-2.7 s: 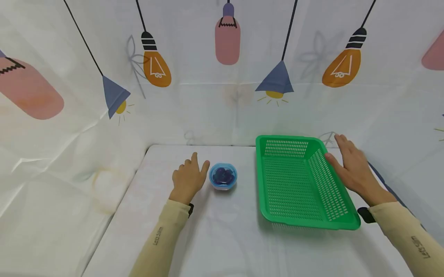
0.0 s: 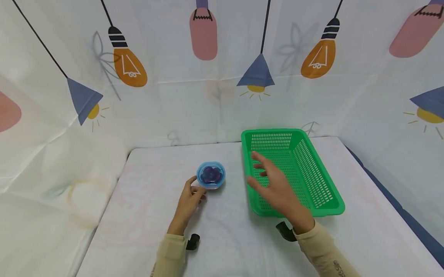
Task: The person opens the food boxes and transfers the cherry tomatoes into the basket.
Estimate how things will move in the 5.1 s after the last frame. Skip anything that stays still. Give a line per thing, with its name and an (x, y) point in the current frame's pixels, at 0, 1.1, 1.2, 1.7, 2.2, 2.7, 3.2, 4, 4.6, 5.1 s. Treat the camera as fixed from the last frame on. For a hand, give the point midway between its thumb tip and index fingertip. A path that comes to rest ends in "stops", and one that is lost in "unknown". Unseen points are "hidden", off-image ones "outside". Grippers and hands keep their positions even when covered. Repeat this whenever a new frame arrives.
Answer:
blue translucent lid: (211, 174) (211, 174) (211, 174) (211, 174) (211, 174) (210, 173) (209, 174) (207, 173) (211, 167) (216, 162)
right hand: (250, 167) (209, 186) (209, 186) (214, 188) (219, 185) (215, 187) (215, 188) (211, 187) (215, 178) (223, 166)

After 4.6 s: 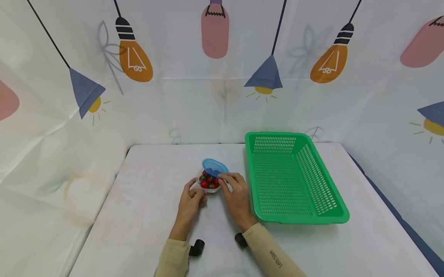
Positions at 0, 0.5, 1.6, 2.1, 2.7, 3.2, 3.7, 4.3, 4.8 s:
blue translucent lid: (215, 168) (220, 164) (219, 156) (220, 155) (219, 159) (215, 160) stops
right hand: (219, 180) (227, 168) (229, 162) (231, 162) (228, 166) (227, 167) (227, 167) (228, 166) (220, 166)

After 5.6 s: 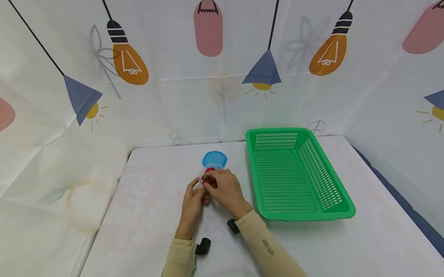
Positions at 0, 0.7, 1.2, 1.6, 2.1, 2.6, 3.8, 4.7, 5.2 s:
red cherry tomato: (206, 184) (206, 184) (206, 184) (206, 184) (206, 184) (206, 183) (206, 181) (206, 171) (207, 167)
right hand: (205, 182) (205, 185) (203, 186) (207, 186) (207, 186) (206, 185) (205, 183) (206, 172) (206, 169)

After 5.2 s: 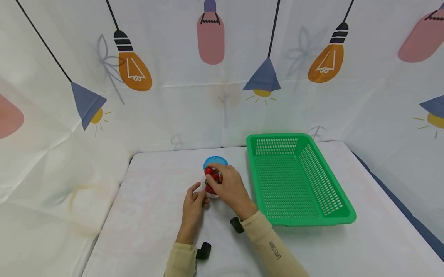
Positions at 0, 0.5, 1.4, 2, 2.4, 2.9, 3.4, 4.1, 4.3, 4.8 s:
red cherry tomato: (208, 171) (208, 168) (224, 151) (242, 135) (253, 132) (261, 133) (263, 140) (260, 153) stops
right hand: (207, 173) (207, 170) (222, 152) (241, 135) (252, 132) (261, 133) (262, 140) (260, 156) stops

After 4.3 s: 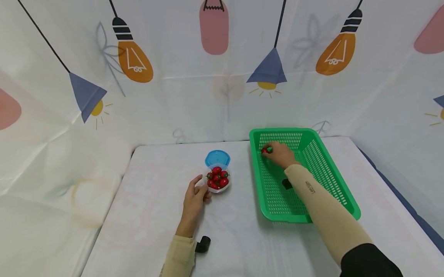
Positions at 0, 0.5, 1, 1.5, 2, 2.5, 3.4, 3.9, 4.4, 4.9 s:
right hand: (264, 153) (264, 154) (264, 154) (265, 153) (266, 145) (260, 134) (250, 126) (240, 129) (225, 139) (215, 155)

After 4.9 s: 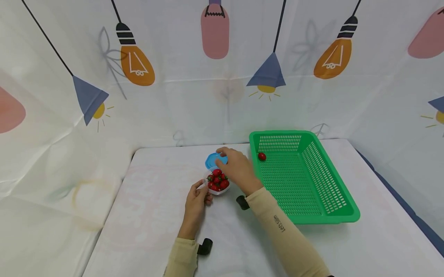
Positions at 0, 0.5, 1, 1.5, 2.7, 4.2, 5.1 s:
right hand: (216, 157) (210, 165) (211, 170) (214, 173) (212, 176) stops

